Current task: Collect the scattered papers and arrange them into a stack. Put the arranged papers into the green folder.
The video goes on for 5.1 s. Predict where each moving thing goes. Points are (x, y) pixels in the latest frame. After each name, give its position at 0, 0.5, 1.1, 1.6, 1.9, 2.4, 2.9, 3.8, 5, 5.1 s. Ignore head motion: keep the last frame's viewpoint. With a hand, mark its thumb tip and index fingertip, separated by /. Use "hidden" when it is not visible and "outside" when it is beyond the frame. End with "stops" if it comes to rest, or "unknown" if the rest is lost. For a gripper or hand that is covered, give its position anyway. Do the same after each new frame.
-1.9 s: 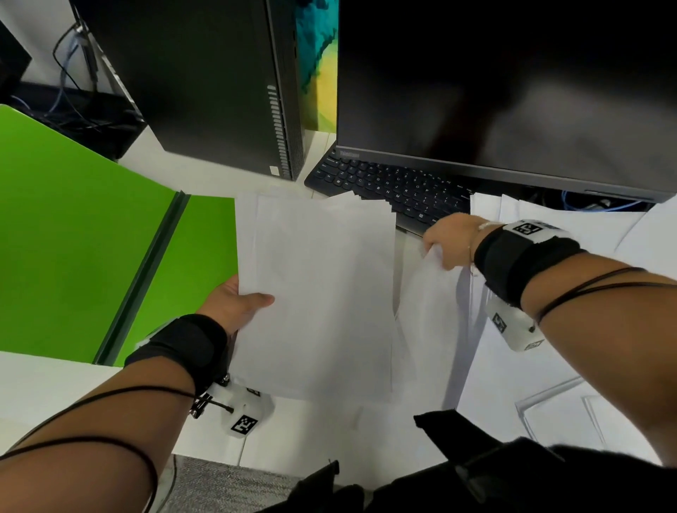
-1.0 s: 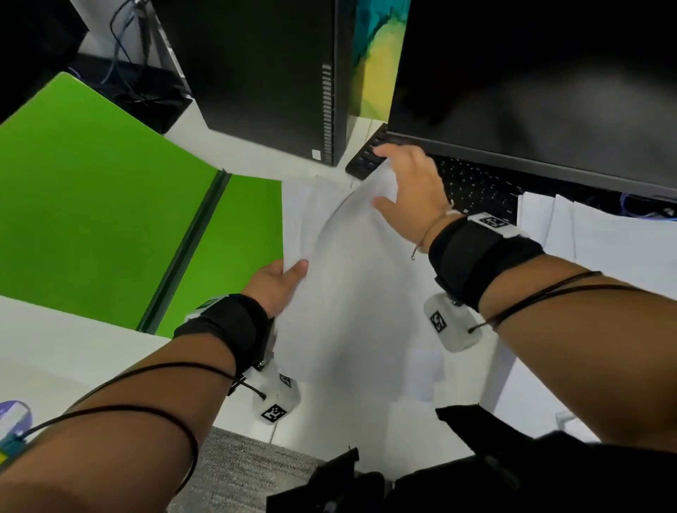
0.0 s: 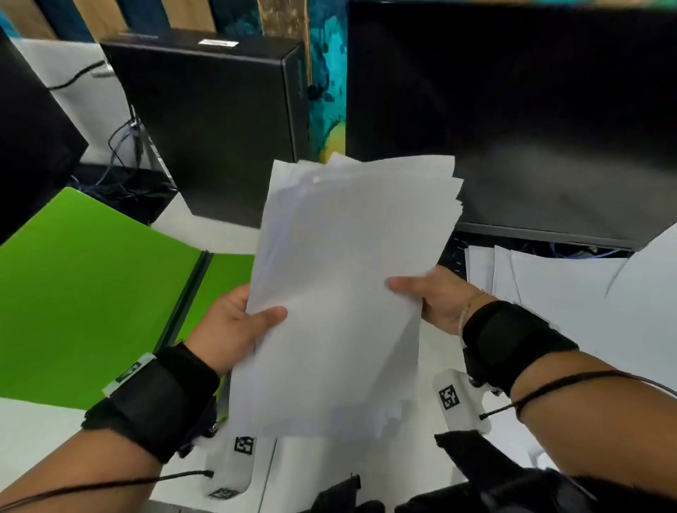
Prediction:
stack of white papers: (344, 296) (463, 252) hidden (565, 326) (511, 363) (513, 278) (527, 315) (498, 215) (447, 256) (478, 232)
left hand: (284, 312)/(288, 288) (364, 252)/(342, 208) (359, 181)/(358, 182) (408, 245)/(360, 169) (386, 261)/(372, 228) (391, 265)/(378, 232) (403, 270)/(358, 219) (318, 241)/(307, 231) (338, 251)/(331, 237) (327, 233)/(318, 217)
right hand: (386, 281)/(382, 272) (459, 223)/(488, 184) (565, 225)/(544, 215) (550, 215)/(559, 219) (508, 280)/(518, 245) (500, 252)/(507, 229) (482, 249)/(539, 228) (537, 194)/(546, 159) (445, 204)/(443, 188) (475, 187)/(481, 171)

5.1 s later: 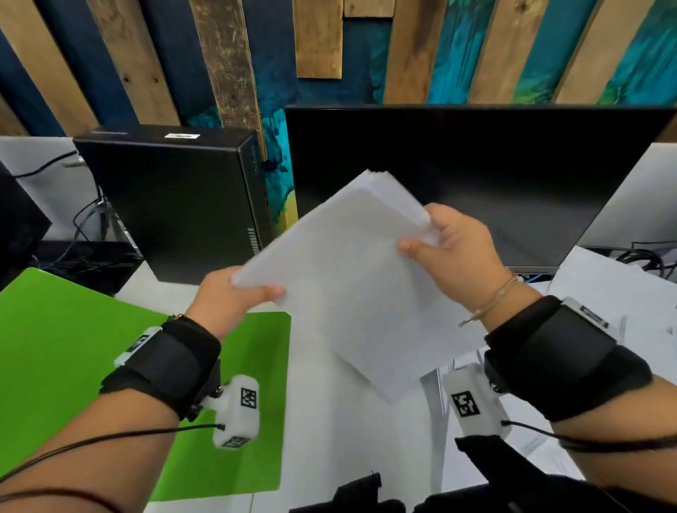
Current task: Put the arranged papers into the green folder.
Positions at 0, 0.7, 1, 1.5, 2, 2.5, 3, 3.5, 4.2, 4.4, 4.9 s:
stack of white papers: (360, 280) (368, 320) (354, 342) (347, 402) (316, 355) stops
bunch of white papers: hidden hidden hidden (439, 354) (439, 354) (446, 362) (457, 353) (495, 272) (365, 363) (374, 389) (367, 399)
white paper sheet: hidden hidden hidden hidden hidden hidden hidden hidden (471, 395) (472, 404) (433, 375)
left hand: (285, 286)/(276, 272) (332, 349)/(323, 331) (307, 359)/(306, 347) (311, 403)/(291, 403) (429, 340)/(432, 339) (458, 343)/(458, 342) (453, 288)/(448, 292) (459, 275)/(474, 265) (324, 366)/(319, 361) (327, 376)/(328, 368) (350, 384)/(358, 373)
right hand: (398, 238)/(399, 226) (419, 329)/(423, 312) (412, 345)/(422, 331) (445, 394)/(446, 376) (516, 392)/(515, 365) (528, 414)/(517, 385) (516, 381)/(513, 371) (485, 329)/(493, 327) (437, 352)/(431, 350) (447, 346)/(441, 341) (412, 365)/(403, 352)

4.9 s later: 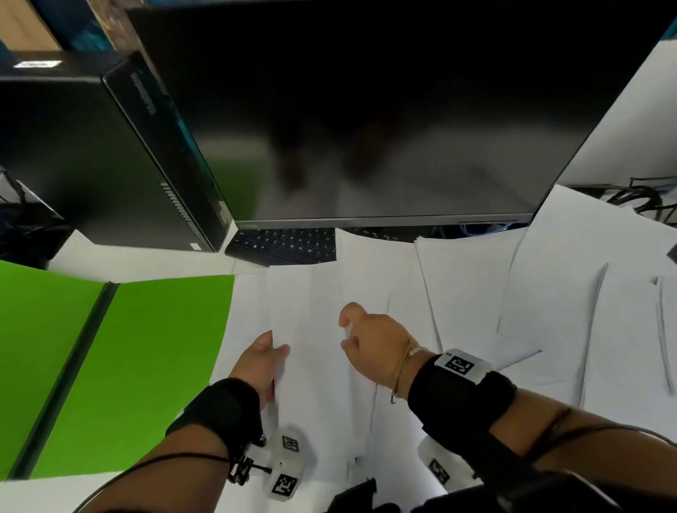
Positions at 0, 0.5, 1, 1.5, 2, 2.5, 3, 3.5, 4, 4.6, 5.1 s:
bunch of white papers: (307, 365) (310, 360) (309, 366) (330, 364) (317, 371) (346, 363) (351, 361) (353, 358) (349, 356) (349, 366) (348, 365)
white paper sheet: (370, 344) (358, 341) (327, 349) hidden hidden hidden hidden hidden hidden hidden hidden
white paper sheet: hidden (394, 387) (394, 387) (400, 372) (365, 367) (366, 350) hidden hidden hidden hidden hidden
few white paper sheets: (465, 296) (465, 296) (465, 296) (465, 296) (465, 296) (465, 296) (464, 310) (468, 325) (470, 311) (445, 255) (418, 173)
left hand: (287, 352)/(296, 339) (287, 353)/(297, 340) (299, 340)/(300, 344) (299, 357)/(302, 346) (300, 338)/(292, 353) (309, 362)/(304, 344) stops
right hand: (346, 334)/(340, 320) (370, 276)/(370, 243) (319, 252)/(320, 249) (401, 300)/(382, 289) (347, 246)/(339, 246) (419, 261)/(406, 238) (437, 254)/(434, 245) (445, 259)/(437, 243) (462, 229)/(458, 226) (501, 156)/(493, 155) (544, 79)/(529, 79)

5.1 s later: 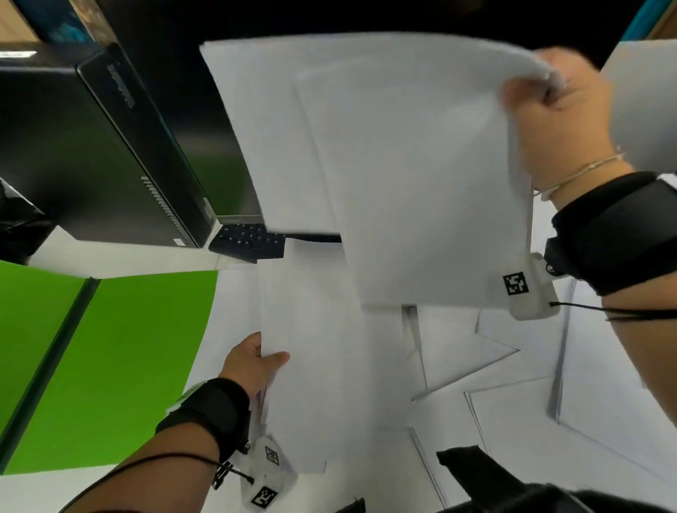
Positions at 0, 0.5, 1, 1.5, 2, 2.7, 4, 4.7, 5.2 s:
bunch of white papers: (330, 360) (326, 359) (320, 358) (322, 369) (342, 355) (344, 352) (332, 346) (340, 348) (344, 348)
few white paper sheets: (386, 164) (355, 336) hidden hidden hidden hidden hidden hidden hidden
white paper sheet: hidden hidden (308, 325) (308, 330) (369, 132) (364, 331) hidden hidden hidden
white paper sheet: hidden hidden hidden hidden hidden hidden (422, 319) (344, 354) hidden
few white paper sheets: hidden hidden hidden hidden hidden hidden (508, 315) (508, 315) (487, 317)
left hand: (287, 356)/(283, 342) (290, 351)/(284, 344) (298, 359)/(272, 362) (297, 360)/(272, 371) (293, 355)/(284, 346) (274, 326)/(277, 330) (293, 354)/(286, 344) (276, 359)/(283, 347) (292, 355)/(285, 345)
right hand: (509, 73)/(496, 73) (418, 271)/(426, 269) (312, 271)/(319, 230) (303, 240)/(306, 236) (461, 92)/(470, 82) (433, 293)/(433, 274) (376, 322)/(376, 290) (402, 312)/(423, 316) (458, 403)/(432, 361)

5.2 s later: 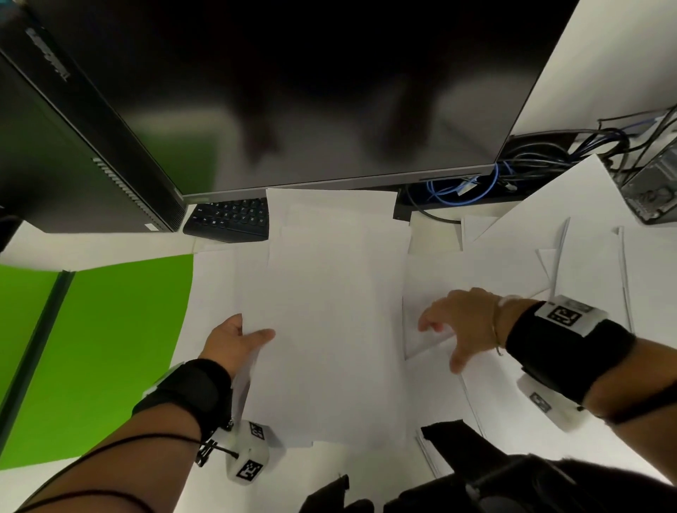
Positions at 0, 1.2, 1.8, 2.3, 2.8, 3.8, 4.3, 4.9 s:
bunch of white papers: (328, 323) (327, 321) (320, 320) (325, 360) (330, 321) (329, 326) (307, 330) (330, 328)
few white paper sheets: (471, 280) (465, 289) (419, 280) (384, 166) (337, 326) hidden hidden hidden
white paper sheet: (436, 391) (436, 391) (436, 391) (436, 391) (427, 341) (456, 346) (360, 313) hidden
white paper sheet: (508, 413) (508, 413) (508, 413) (508, 413) (508, 413) (508, 413) (508, 413) (473, 353)
left hand: (275, 334)/(267, 324) (274, 331)/(267, 323) (273, 330)/(267, 320) (271, 325)/(265, 325) (280, 332)/(268, 323) (278, 328)/(266, 322) (266, 311)/(264, 317) (279, 333)/(268, 321)
right hand: (442, 368)/(417, 329) (437, 346)/(439, 339) (447, 206)/(453, 203) (461, 125)/(457, 112) (422, 293)/(416, 266) (452, 286)/(453, 264) (414, 239)/(416, 220) (449, 320)/(440, 263)

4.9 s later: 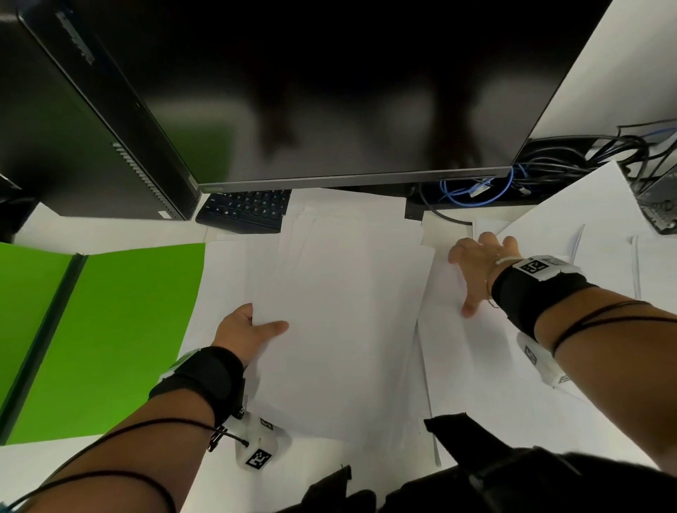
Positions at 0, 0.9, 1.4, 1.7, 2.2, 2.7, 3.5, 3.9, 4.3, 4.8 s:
bunch of white papers: (338, 323) (335, 318) (339, 323) (338, 321) (337, 321) (338, 321) (329, 335) (324, 363) (350, 321) (360, 328)
white paper sheet: (481, 354) (478, 292) (356, 327) hidden hidden hidden hidden hidden hidden hidden
white paper sheet: (566, 217) (566, 217) (566, 217) (566, 217) (566, 217) (569, 221) (404, 180) (377, 251) (371, 319) hidden
left hand: (287, 325)/(277, 313) (286, 322)/(277, 312) (284, 307)/(274, 317) (287, 325)/(278, 313) (287, 322)/(278, 311) (288, 323)/(279, 313) (287, 324)/(277, 313) (291, 324)/(279, 315) (275, 277)/(268, 310) (318, 313)/(302, 303)
right hand: (459, 320)/(451, 263) (495, 212)/(488, 205) (385, 235)/(390, 227) (466, 251)/(450, 226) (508, 289)/(479, 258) (508, 291)/(489, 262) (453, 94)/(451, 97) (456, 194)/(458, 182) (413, 275)/(456, 247) (395, 273)/(441, 253)

